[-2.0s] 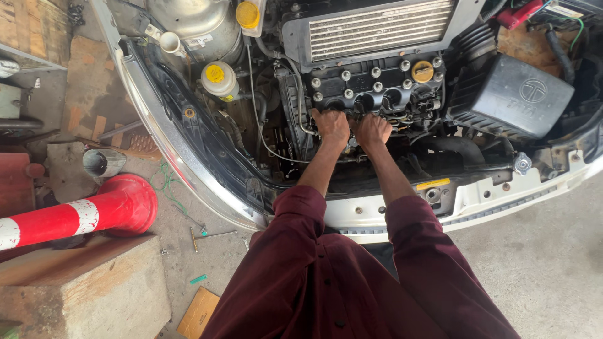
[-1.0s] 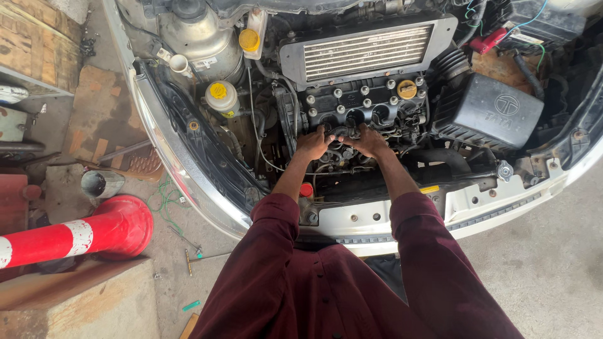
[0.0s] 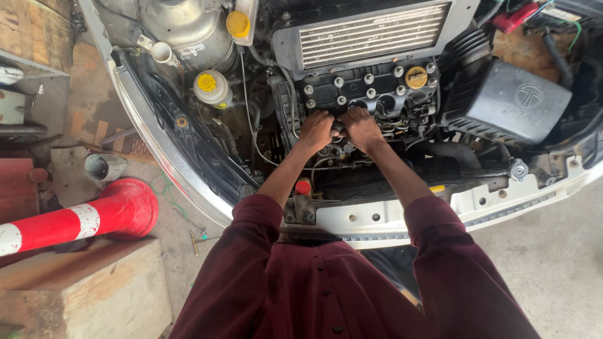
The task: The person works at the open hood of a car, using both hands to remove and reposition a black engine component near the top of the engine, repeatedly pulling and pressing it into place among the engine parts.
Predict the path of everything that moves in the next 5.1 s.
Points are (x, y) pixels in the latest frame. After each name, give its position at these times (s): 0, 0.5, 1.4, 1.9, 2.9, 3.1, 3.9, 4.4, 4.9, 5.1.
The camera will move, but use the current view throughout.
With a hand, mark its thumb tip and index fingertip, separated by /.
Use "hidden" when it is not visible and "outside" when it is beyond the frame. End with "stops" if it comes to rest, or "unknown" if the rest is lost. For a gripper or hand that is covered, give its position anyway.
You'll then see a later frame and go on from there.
left hand: (337, 134)/(330, 123) (338, 130)/(335, 123) (340, 142)/(340, 106) (334, 126)/(340, 116) (341, 131)/(342, 118) (343, 133)/(336, 106) (339, 134)/(332, 113) (344, 132)/(336, 121) (345, 133)/(337, 125) (344, 126)/(339, 119)
right hand: (339, 134)/(341, 118) (345, 124)/(344, 117) (353, 165)/(367, 159) (348, 137)/(349, 116) (343, 129)/(342, 113) (339, 131)/(347, 105) (348, 173)/(356, 168) (346, 135)/(345, 117) (345, 128)/(349, 118) (347, 123)/(348, 112)

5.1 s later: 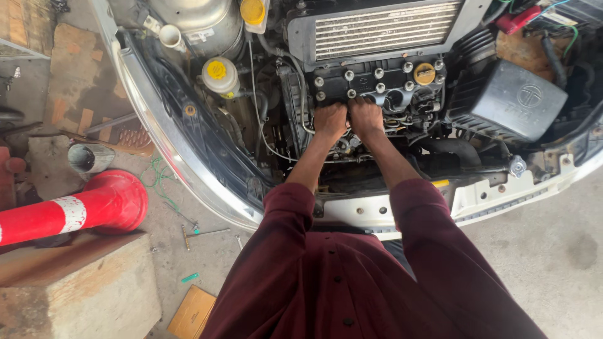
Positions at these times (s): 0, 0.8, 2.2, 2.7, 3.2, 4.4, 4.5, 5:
short black rubber hose: (349, 115) (354, 111) (363, 113) (351, 111) (346, 121) (345, 115) stops
left hand: (347, 121)/(343, 113) (350, 127)/(345, 101) (351, 112)/(348, 113) (346, 115)/(338, 116) (340, 121)/(340, 121) (339, 122)/(338, 108) (340, 122)/(338, 108) (338, 121)/(333, 109)
right hand: (351, 117)/(353, 106) (335, 168)/(349, 158) (342, 166)/(350, 166) (350, 117)/(350, 104) (348, 122)/(345, 114) (347, 124)/(347, 106) (347, 123)/(347, 106) (347, 118)/(349, 108)

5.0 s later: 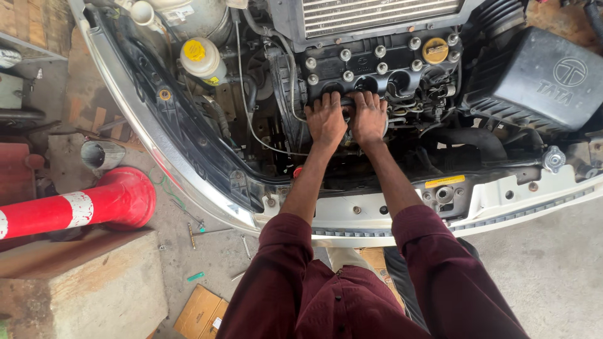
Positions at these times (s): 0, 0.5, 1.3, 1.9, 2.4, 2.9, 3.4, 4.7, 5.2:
left hand: (340, 111)/(334, 98) (339, 108)/(337, 96) (340, 92)/(332, 91) (345, 96)/(332, 89) (345, 97)/(339, 90) (342, 98)/(338, 94) (342, 106)/(334, 93) stops
right hand: (349, 108)/(351, 96) (348, 105)/(350, 94) (352, 93)/(349, 91) (346, 105)/(345, 93) (346, 112)/(347, 101) (338, 107)/(346, 90) (349, 99)/(338, 90) (344, 108)/(349, 101) (342, 112)/(348, 100)

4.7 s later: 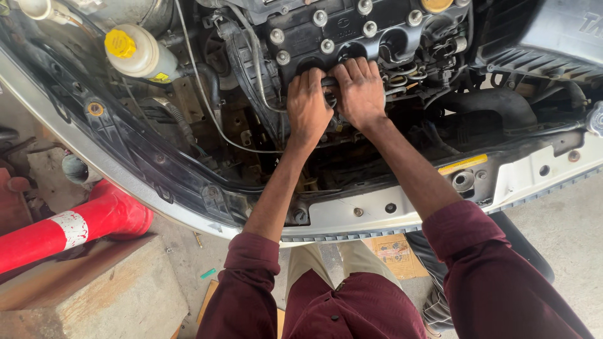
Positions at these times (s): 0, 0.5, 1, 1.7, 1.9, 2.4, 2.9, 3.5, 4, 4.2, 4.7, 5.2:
short black rubber hose: (329, 82) (329, 77) (329, 79) (329, 76) (330, 77) (341, 79) (332, 76) (330, 68) (334, 69) (339, 69) (343, 66) (337, 69)
left hand: (323, 89)/(321, 76) (324, 85)/(319, 72) (325, 82)/(318, 75) (332, 85)/(324, 74) (333, 86)/(322, 78) (333, 87)/(324, 81) (328, 80)/(321, 80) (333, 67)/(324, 57) (334, 73)/(323, 72) (334, 75)/(327, 77) (335, 71)/(328, 57) (332, 81)/(329, 54)
right hand: (329, 83)/(334, 74) (328, 89)/(333, 72) (333, 82)/(343, 72) (333, 87)/(336, 73) (332, 86)/(337, 73) (337, 88)/(342, 74) (330, 90)/(334, 73) (328, 68)/(329, 58) (335, 77)/(336, 54) (334, 73)/(338, 52) (334, 73)/(341, 42) (339, 85)/(340, 45)

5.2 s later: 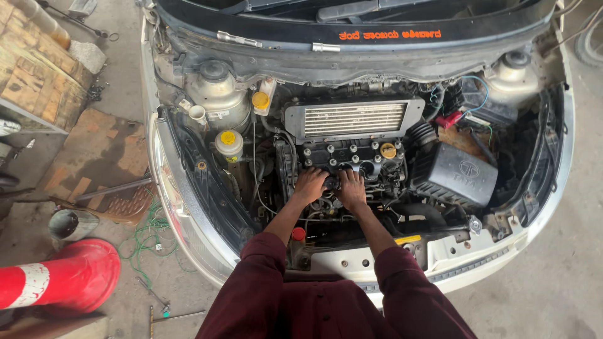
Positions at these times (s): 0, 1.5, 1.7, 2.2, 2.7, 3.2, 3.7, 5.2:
left hand: (328, 187)/(328, 172) (330, 194)/(327, 185) (330, 191)/(327, 183) (325, 191)/(327, 172) (328, 189)/(326, 172) (329, 187)/(323, 183) (327, 194)/(322, 186) (328, 191)/(324, 171)
right hand: (331, 190)/(335, 169) (333, 190)/(331, 180) (332, 185)/(331, 176) (317, 211)/(332, 176) (322, 219)/(331, 208) (332, 191)/(330, 177) (328, 190)/(328, 181) (321, 215)/(329, 168)

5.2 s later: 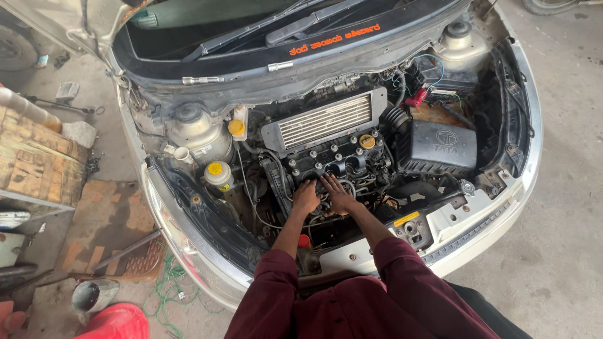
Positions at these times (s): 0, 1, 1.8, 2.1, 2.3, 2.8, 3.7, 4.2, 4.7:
left hand: (323, 195)/(315, 177) (320, 195)/(312, 195) (321, 198)/(317, 191) (320, 191)/(317, 183) (319, 188)/(317, 182) (319, 190)/(314, 179) (316, 195)/(314, 177) (326, 190)/(315, 181) (324, 191)/(311, 188)
right hand: (321, 219)/(317, 173) (323, 199)/(322, 185) (323, 187)/(323, 187) (325, 184)/(321, 180) (324, 185)/(322, 175) (322, 206)/(322, 174) (341, 239)/(345, 239) (334, 198)/(341, 200) (321, 183)/(324, 196)

